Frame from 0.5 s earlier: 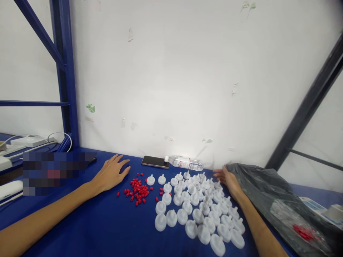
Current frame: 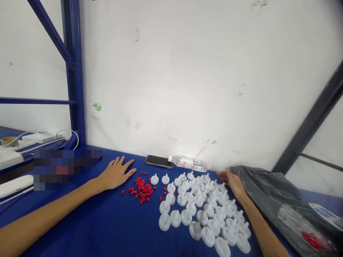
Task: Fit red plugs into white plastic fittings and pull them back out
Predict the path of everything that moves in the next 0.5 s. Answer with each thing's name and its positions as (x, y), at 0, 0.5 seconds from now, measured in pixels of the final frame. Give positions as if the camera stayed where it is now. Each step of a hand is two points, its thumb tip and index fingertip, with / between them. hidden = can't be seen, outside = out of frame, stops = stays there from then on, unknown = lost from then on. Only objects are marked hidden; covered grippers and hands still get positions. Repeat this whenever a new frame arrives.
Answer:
right hand: (220, 168)/(219, 168) (216, 175)/(217, 174)

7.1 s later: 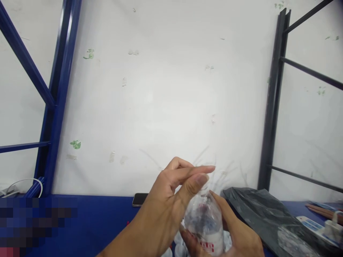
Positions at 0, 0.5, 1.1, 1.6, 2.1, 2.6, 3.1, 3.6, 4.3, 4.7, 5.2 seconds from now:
clear plastic water bottle: (204, 225) (200, 222) (197, 217) (178, 186) (176, 194) (176, 195) (182, 195) stops
left hand: (208, 169)/(213, 172) (210, 174)/(213, 179) (191, 165)/(202, 169) (161, 149)/(169, 157) (165, 153)/(169, 164) (165, 153)/(170, 167) (140, 169)/(143, 182) (125, 211)/(129, 218) (127, 226)/(132, 216) unknown

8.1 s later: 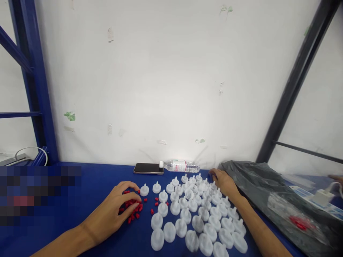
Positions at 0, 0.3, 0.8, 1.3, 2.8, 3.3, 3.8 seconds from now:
white plastic fitting: (192, 241) (192, 241) (192, 241) (191, 238) (152, 241) (151, 241) (141, 198)
left hand: (135, 202)/(140, 205) (134, 201)/(140, 200) (141, 226)/(157, 228) (143, 235)/(157, 237) unknown

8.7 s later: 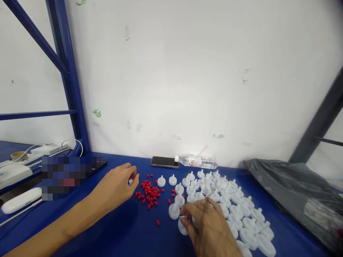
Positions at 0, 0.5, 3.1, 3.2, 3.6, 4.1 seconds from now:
white plastic fitting: (184, 226) (179, 229) (164, 232) (161, 211) (134, 171) hidden
white plastic fitting: (174, 211) (174, 211) (174, 211) (174, 211) (174, 211) (173, 218)
small red plug: (158, 223) (158, 223) (160, 238) (159, 221) hidden hidden
left hand: (136, 174)/(131, 183) (133, 178)/(133, 184) (166, 256)/(171, 223) (166, 230)/(168, 204) (139, 174)/(139, 168) (133, 178)/(130, 182)
right hand: (188, 215)/(180, 217) (181, 216)/(180, 225) unknown

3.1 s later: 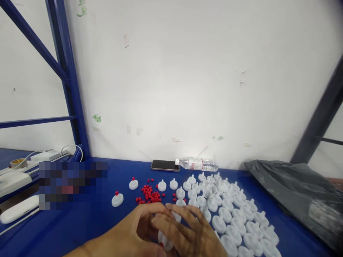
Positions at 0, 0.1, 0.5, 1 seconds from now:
white plastic fitting: (165, 239) (162, 217) (134, 175) hidden
small red plug: (161, 246) (160, 227) hidden hidden
left hand: outside/(173, 230) (167, 236)/(169, 209) (139, 178)/(139, 172) (134, 183)/(131, 188)

